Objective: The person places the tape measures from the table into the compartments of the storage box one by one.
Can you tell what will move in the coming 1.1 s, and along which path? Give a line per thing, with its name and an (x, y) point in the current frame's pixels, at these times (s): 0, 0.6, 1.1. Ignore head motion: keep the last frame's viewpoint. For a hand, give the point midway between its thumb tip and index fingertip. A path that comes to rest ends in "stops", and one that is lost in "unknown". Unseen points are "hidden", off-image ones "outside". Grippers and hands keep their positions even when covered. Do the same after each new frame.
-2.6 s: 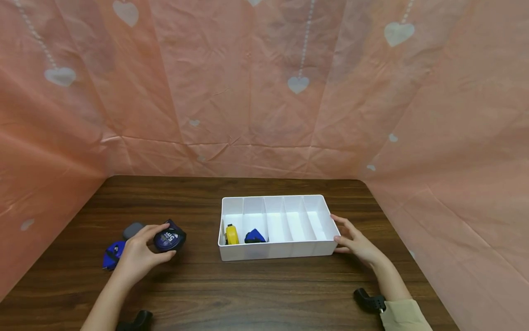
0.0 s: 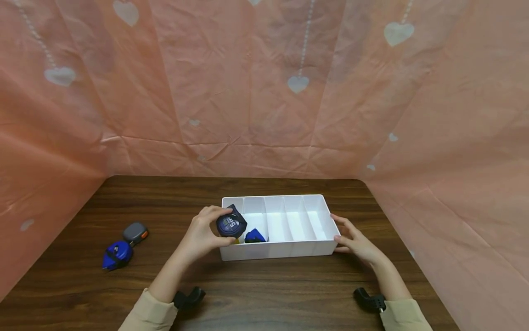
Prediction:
dark navy tape measure with white lettering: hidden (250, 224) (261, 225)

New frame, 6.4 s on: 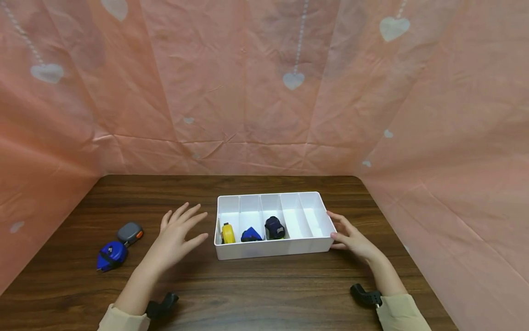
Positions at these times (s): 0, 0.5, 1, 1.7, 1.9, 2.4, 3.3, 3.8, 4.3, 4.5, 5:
left hand: (213, 225) (198, 225) unknown

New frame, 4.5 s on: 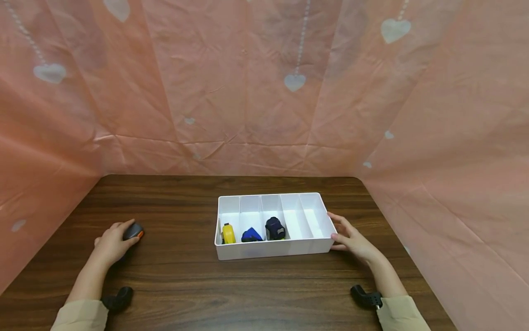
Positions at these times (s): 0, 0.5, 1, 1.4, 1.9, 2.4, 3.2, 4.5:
gray tape measure with orange button: (132, 232) (131, 231) (132, 228) (137, 227) (149, 224) (163, 223) (180, 219) (206, 216)
left hand: (142, 228) (141, 227) (142, 224) (148, 224) (160, 222) (174, 221) (191, 217) (218, 215)

